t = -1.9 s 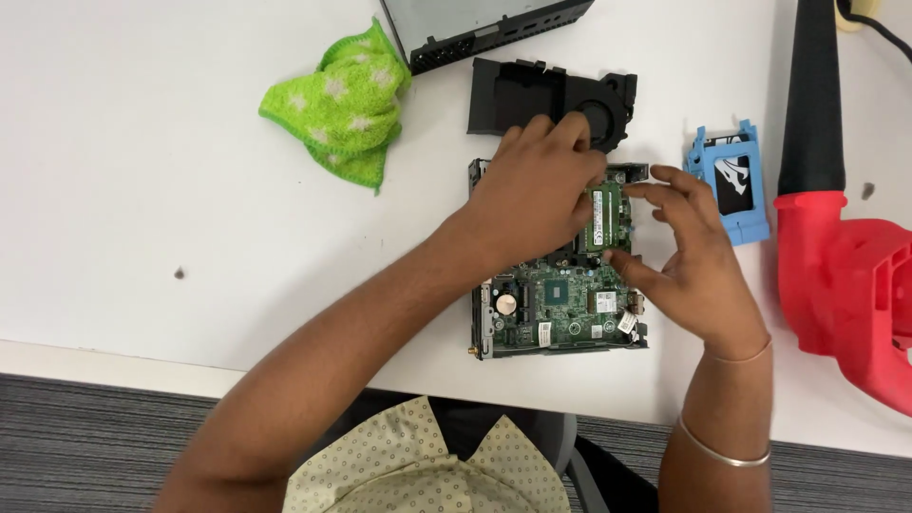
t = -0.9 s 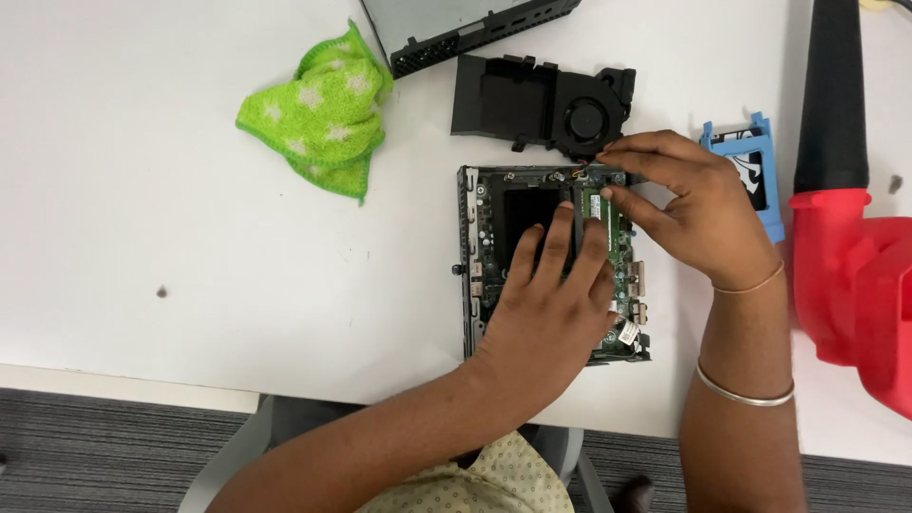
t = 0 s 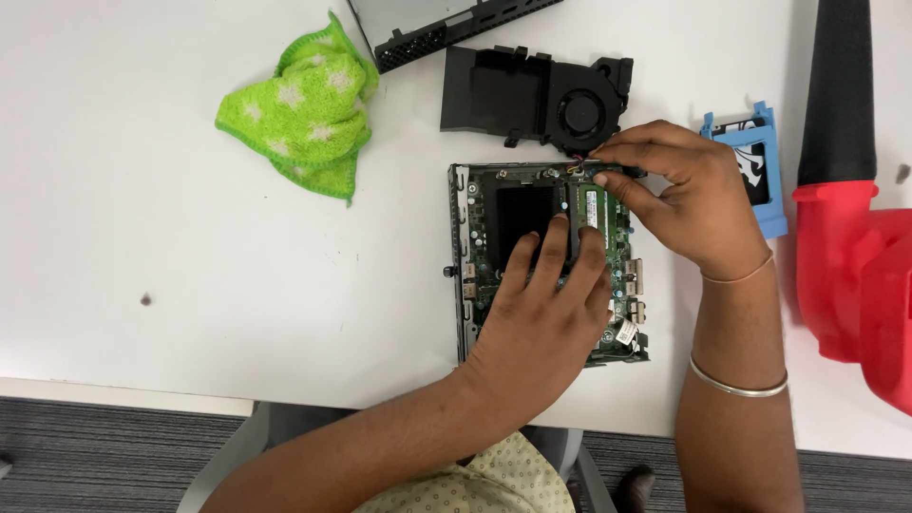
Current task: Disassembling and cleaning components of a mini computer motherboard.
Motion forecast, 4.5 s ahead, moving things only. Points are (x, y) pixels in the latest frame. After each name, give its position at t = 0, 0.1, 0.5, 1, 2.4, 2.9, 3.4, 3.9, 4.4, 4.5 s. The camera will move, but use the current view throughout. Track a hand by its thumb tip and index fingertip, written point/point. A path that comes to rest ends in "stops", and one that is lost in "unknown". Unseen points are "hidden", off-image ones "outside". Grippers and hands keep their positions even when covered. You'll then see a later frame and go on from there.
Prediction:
green RAM stick with white label: (597, 214) (597, 214) (597, 214) (597, 214) (628, 204) (631, 186) (631, 145) outside (882, 209) (887, 152)
left hand: (587, 308)/(584, 269) (584, 305)/(582, 267) (602, 314)/(579, 278) (617, 319)/(590, 288) (478, 168)/(472, 152) (486, 162)/(481, 151) (538, 142)/(540, 142) outside (882, 235)/(825, 241) (868, 179)/(855, 165)
right hand: (597, 177)/(596, 155) (597, 177)/(596, 155) (610, 165)/(595, 151) (631, 160)/(632, 136) (637, 206)/(671, 164) (648, 199)/(700, 131) (640, 174)/(708, 89) outside outside outside

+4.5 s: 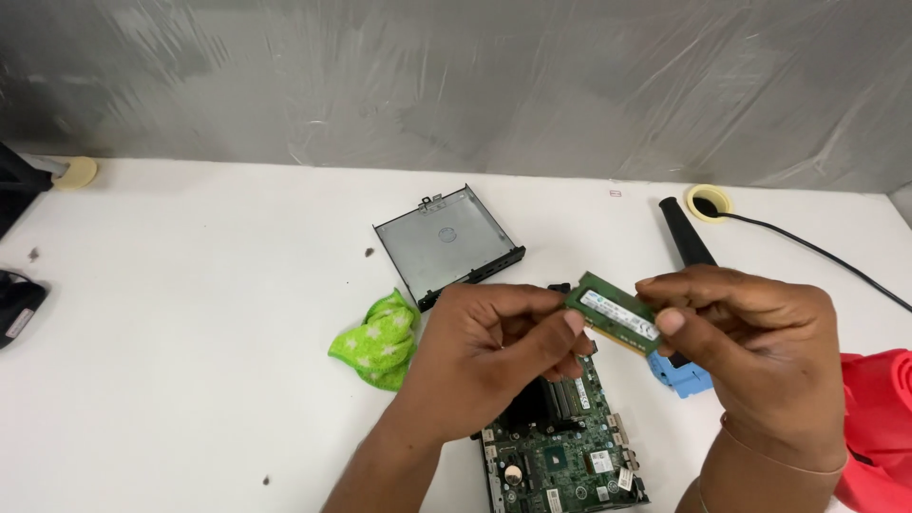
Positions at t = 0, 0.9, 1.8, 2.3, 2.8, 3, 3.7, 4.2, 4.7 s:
green RAM stick with white label: (616, 313) (612, 275) (596, 290) (595, 288) (594, 293) (595, 295) (594, 299) (575, 304) (585, 318)
left hand: (574, 321)/(589, 320) (558, 294)/(572, 286) (549, 283)/(555, 274) (562, 312)/(561, 263) (560, 318)/(563, 273) (564, 316)/(564, 274) (558, 309)/(559, 266) (552, 302)/(546, 250) (568, 312)/(566, 272)
right hand: (662, 315)/(659, 285) (666, 290)/(675, 253) (646, 298)/(659, 280) (657, 296)/(662, 281) (658, 299)/(666, 280) (657, 301)/(671, 282) (652, 306)/(663, 275) (622, 327)/(622, 278) (617, 344)/(610, 286)

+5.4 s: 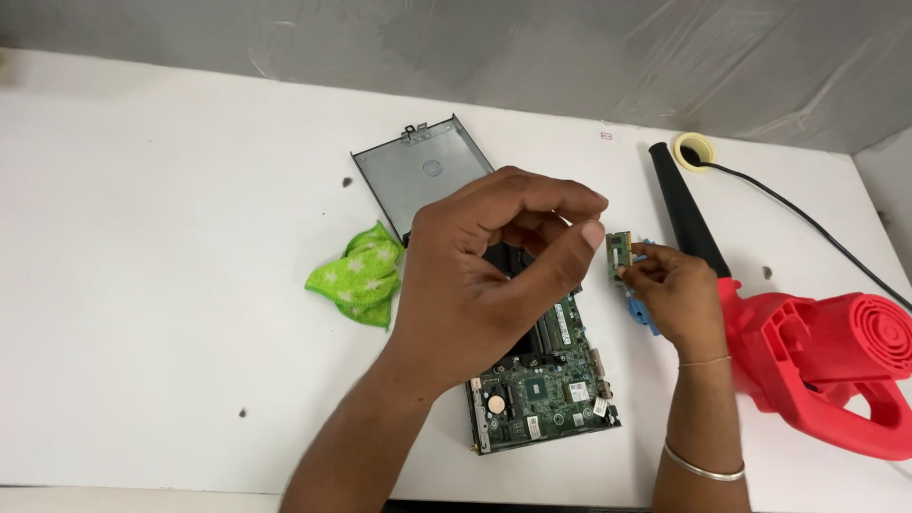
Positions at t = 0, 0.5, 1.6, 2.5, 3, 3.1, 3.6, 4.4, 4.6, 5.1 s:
green RAM stick with white label: (618, 256) hidden hidden (564, 286) stops
left hand: (591, 233)/(596, 213) (598, 235)/(600, 221) (581, 273)/(574, 263) (513, 319)/(512, 310) (528, 336)/(525, 319) (528, 336)/(525, 319) (528, 335)/(523, 320) (541, 325)/(548, 308) (538, 312)/(547, 303) (538, 307)/(539, 301)
right hand: (622, 270)/(631, 250) (605, 280)/(613, 258) (574, 361)/(557, 291) (575, 375)/(549, 307) (575, 376)/(549, 305) (575, 375)/(551, 308) (578, 372)/(554, 308) (574, 375)/(565, 298) (572, 372)/(566, 299) (576, 375)/(567, 357)

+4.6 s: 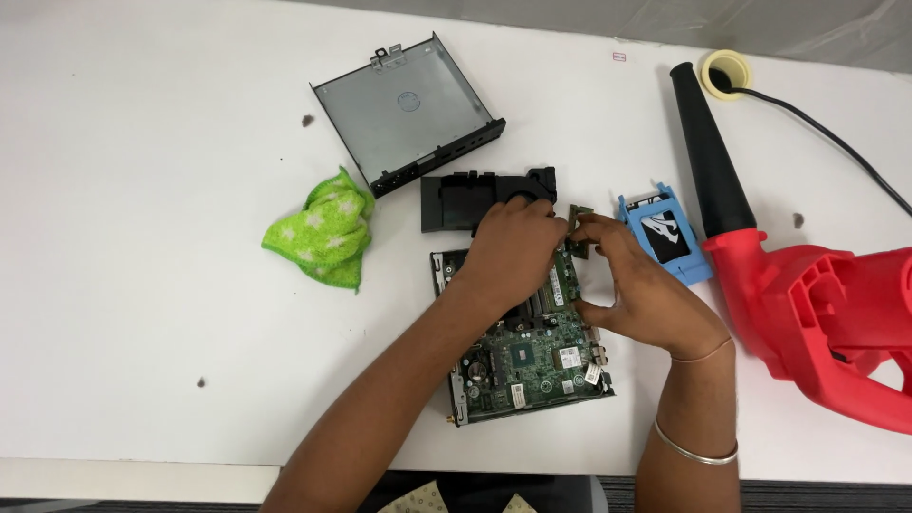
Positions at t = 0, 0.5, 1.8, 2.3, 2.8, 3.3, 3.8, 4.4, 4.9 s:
right hand: (577, 315)/(573, 236) (581, 319)/(571, 300) (583, 333)/(563, 314) (584, 335)/(565, 318) (582, 333)/(564, 314) (577, 337)/(565, 316) (586, 332)/(578, 315) (569, 281)/(569, 278) (561, 284)/(568, 282)

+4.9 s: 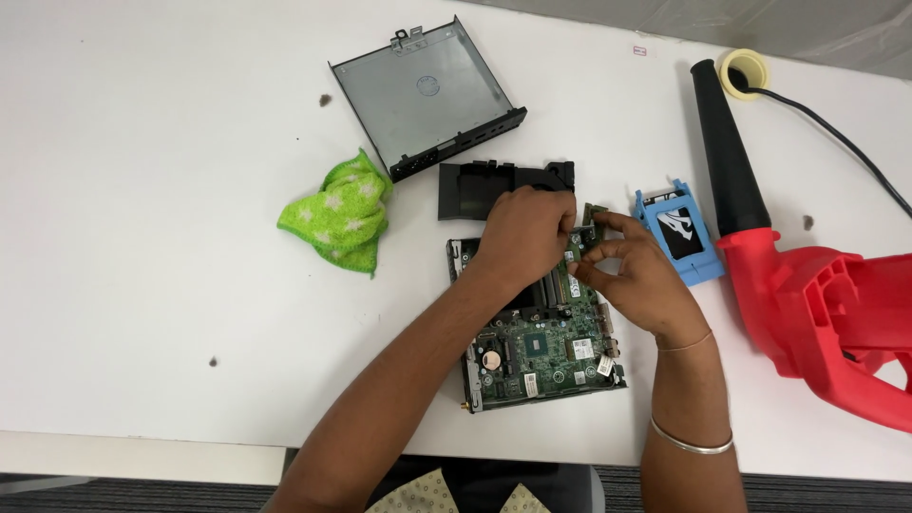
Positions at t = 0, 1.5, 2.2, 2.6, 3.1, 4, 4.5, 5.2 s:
green RAM stick with white label: (577, 274) (616, 219) stops
green cloth with white stars: (339, 214) (339, 214) (357, 200) (388, 203) (470, 215) (772, 220) (594, 244) (604, 272)
left hand: (558, 236)/(563, 231) (566, 224)/(563, 218) (411, 217)/(385, 184) (378, 193)/(373, 189) (429, 167)/(436, 163) (538, 203)/(527, 204) (532, 211)/(525, 209) (534, 211)/(526, 212)
right hand: (571, 275)/(578, 274) (666, 205)/(671, 203) (688, 200)/(693, 195) (688, 198)/(693, 197) (658, 204)/(662, 194) (820, 198)/(839, 180) (593, 266)/(592, 230) (615, 314)/(599, 283)

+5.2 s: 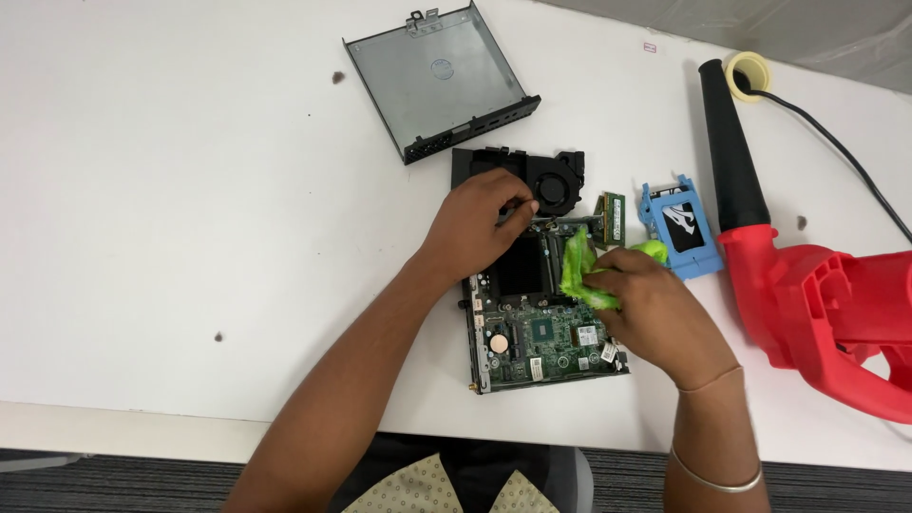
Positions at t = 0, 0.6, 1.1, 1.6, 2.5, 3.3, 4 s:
green cloth with white stars: (598, 268) (597, 232) (604, 253) (684, 235) (623, 241) (625, 263) (625, 253)
right hand: (604, 311)/(590, 280) (591, 276)/(575, 234) (595, 294)/(573, 260) (721, 225)/(712, 213) (584, 265)/(583, 242) (651, 250)/(655, 239) (595, 245)/(582, 220)

